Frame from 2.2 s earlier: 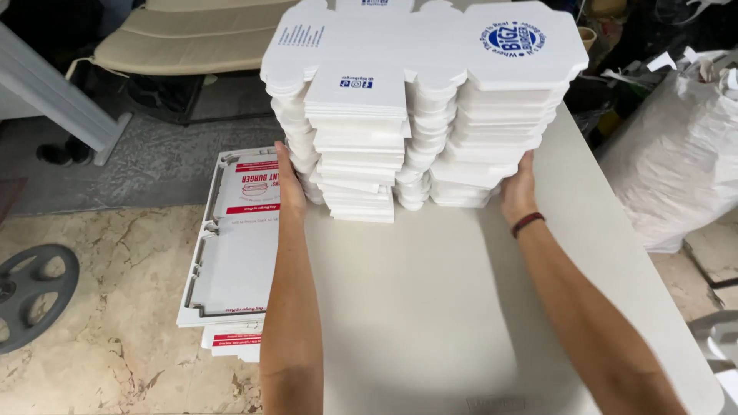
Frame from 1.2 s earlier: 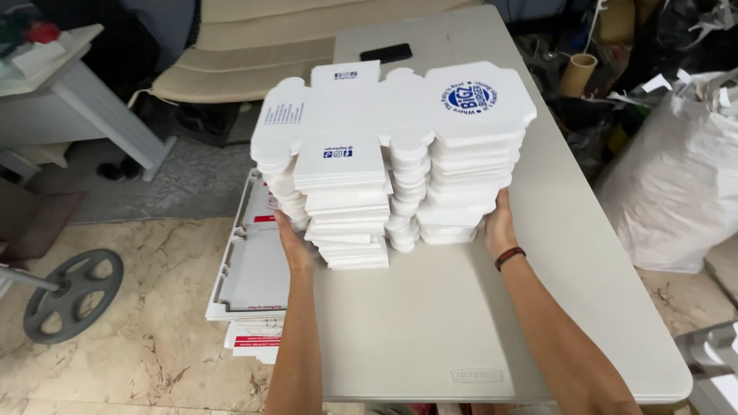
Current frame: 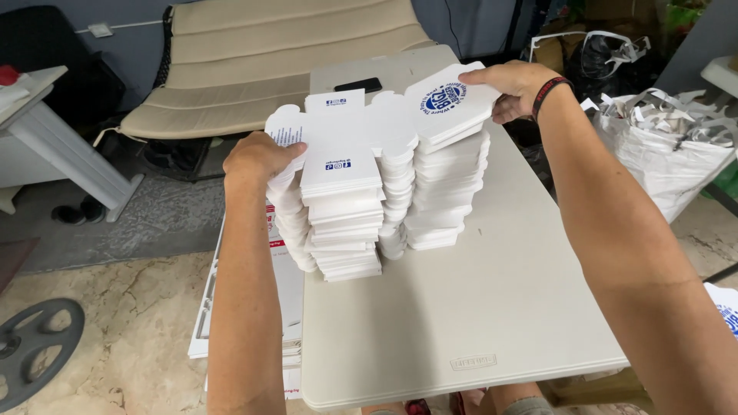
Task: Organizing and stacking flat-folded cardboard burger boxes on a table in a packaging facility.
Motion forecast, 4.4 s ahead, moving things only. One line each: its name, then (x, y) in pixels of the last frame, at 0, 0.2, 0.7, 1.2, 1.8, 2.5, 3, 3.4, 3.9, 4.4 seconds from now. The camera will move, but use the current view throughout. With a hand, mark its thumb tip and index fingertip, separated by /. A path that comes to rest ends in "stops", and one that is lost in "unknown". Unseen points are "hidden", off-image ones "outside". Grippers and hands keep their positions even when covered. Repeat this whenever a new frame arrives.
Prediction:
bundle of flat white burger boxes: (375, 129) (375, 129) (378, 129) (406, 168) (449, 298) (445, 279) (408, 336) (403, 341) stops
left hand: (306, 146)/(274, 161) (306, 146)/(274, 161) (302, 151)/(278, 158) (306, 211)/(295, 193) (355, 331)/(325, 281) (371, 310)/(349, 293) (332, 336)/(312, 325) (292, 166)/(265, 161) (288, 153)/(270, 149) (273, 102)/(267, 99)
right hand: (459, 86)/(474, 91) (458, 93)/(467, 97) (459, 91)/(454, 85) (563, 185)/(592, 141) (559, 292)/(555, 248) (551, 267)/(553, 238) (481, 287)/(486, 274) (519, 276)/(525, 260) (535, 273)/(534, 258) (540, 267)/(537, 254)

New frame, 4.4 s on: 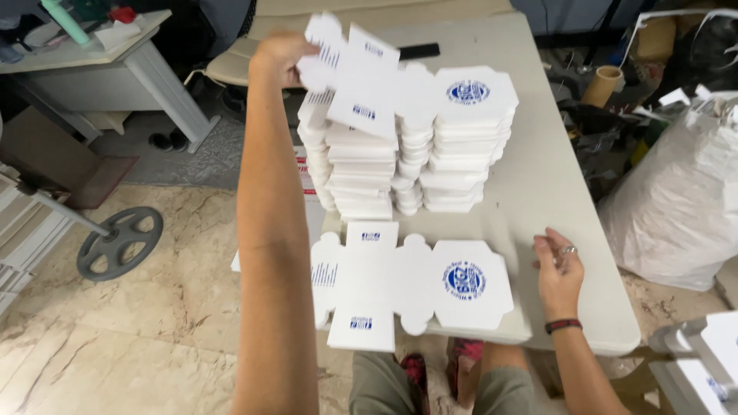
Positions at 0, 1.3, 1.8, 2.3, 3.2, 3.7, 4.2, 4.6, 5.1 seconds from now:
bundle of flat white burger boxes: (398, 282) (392, 280) (376, 278) (395, 246) (406, 246) (410, 240) (427, 374) (411, 410) outside
left hand: (317, 46)/(314, 43) (337, 269)/(303, 264) unknown
right hand: (541, 240)/(545, 230) (489, 271)/(494, 274) (496, 276)/(511, 242) (512, 277)/(525, 254) (517, 267)/(523, 259) (506, 250)/(527, 239) (531, 316)/(533, 246) (476, 355)/(479, 381) (394, 399)/(441, 403)

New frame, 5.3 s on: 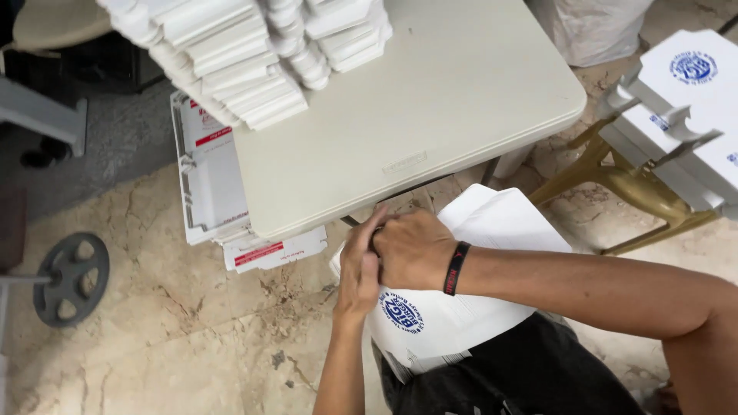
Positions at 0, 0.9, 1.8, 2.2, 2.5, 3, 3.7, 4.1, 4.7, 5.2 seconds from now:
bundle of flat white burger boxes: (461, 302) (455, 315) (454, 307) (458, 312) (456, 316) (447, 299) (455, 306) (454, 299) (455, 306) (453, 295)
left hand: (368, 260)/(384, 209) (356, 248)/(384, 246) (372, 267)/(391, 229) (358, 265)/(372, 283) (362, 264)/(370, 291) (353, 255)/(366, 279) (347, 263)/(369, 290) (349, 262)/(372, 285) (345, 270)/(369, 293) (349, 261)/(371, 283)
right hand: (372, 268)/(394, 263) (369, 291)/(396, 277) (377, 297)/(414, 275) (386, 302)/(417, 278) (410, 319)/(422, 270) (499, 283)/(479, 245) (511, 281)/(484, 273) (503, 274)/(471, 256) (501, 289)/(471, 272) (486, 242)/(453, 233)

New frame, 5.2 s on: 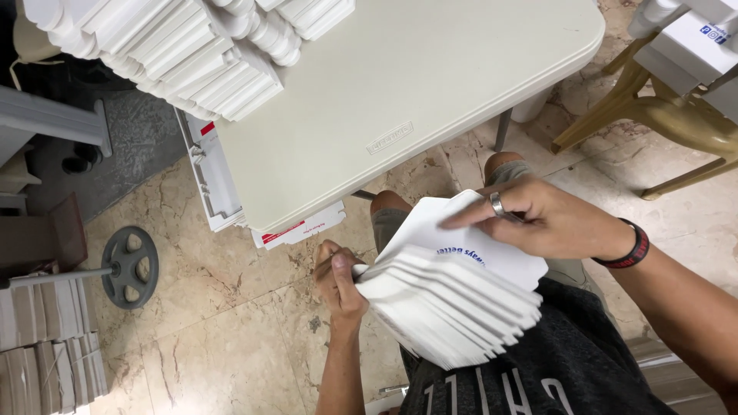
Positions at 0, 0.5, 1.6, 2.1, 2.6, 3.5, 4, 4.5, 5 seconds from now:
bundle of flat white burger boxes: (450, 286) (440, 264) (437, 262) (443, 267) (443, 268) (443, 272) (444, 274) (443, 276) (443, 284)
left hand: (339, 258)/(369, 274) (339, 240)/(360, 262) (334, 242)/(356, 260) (335, 241)/(359, 263) (337, 242)/(362, 263) (338, 249)/(364, 270) (340, 251)/(365, 269) (342, 250)/(367, 269) (345, 247)/(368, 270)
right hand: (479, 228)/(442, 222) (462, 227)/(441, 217) (458, 207)/(430, 187) (458, 240)/(433, 217) (463, 221)/(432, 198) (459, 253)/(432, 221) (451, 243)/(439, 233) (453, 245)/(451, 239) (453, 262)/(460, 261)

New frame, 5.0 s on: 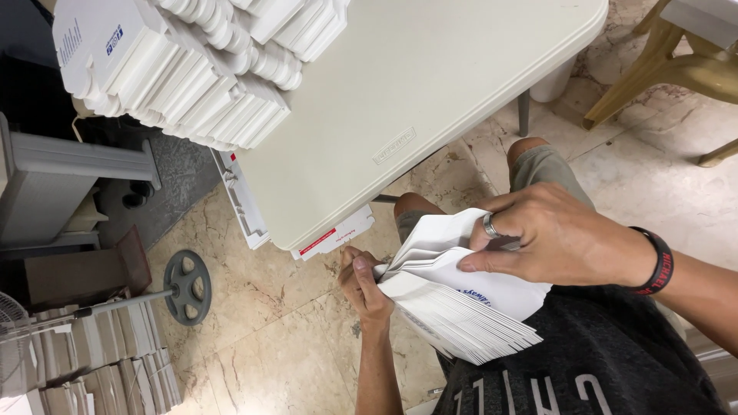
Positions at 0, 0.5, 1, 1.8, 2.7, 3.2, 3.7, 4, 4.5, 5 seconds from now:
bundle of flat white burger boxes: (459, 288) (454, 300) (453, 278) (454, 273) (450, 272) stops
right hand: (462, 267)/(471, 263) (461, 293)/(471, 284) (475, 243)/(442, 232) (468, 263)/(434, 227) (463, 234)/(427, 226) (470, 281)/(431, 233) (463, 248)/(424, 242) (464, 301)/(430, 247) (475, 292)/(434, 248) (461, 251)/(428, 247)

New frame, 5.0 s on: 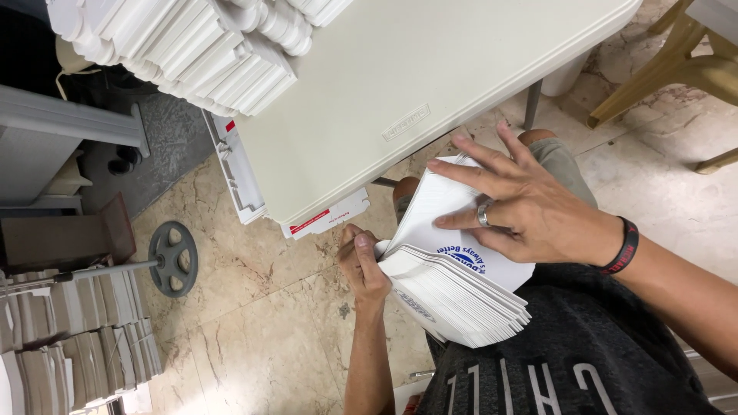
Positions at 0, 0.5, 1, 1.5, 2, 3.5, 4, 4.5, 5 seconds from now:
right hand: (469, 234)/(437, 228) (469, 240)/(443, 227) (468, 242)/(442, 235) (476, 288)/(444, 238) (463, 246)/(433, 203) (463, 237)/(436, 237) (461, 297)/(435, 242) (461, 268)/(436, 229) (457, 302)/(436, 243)

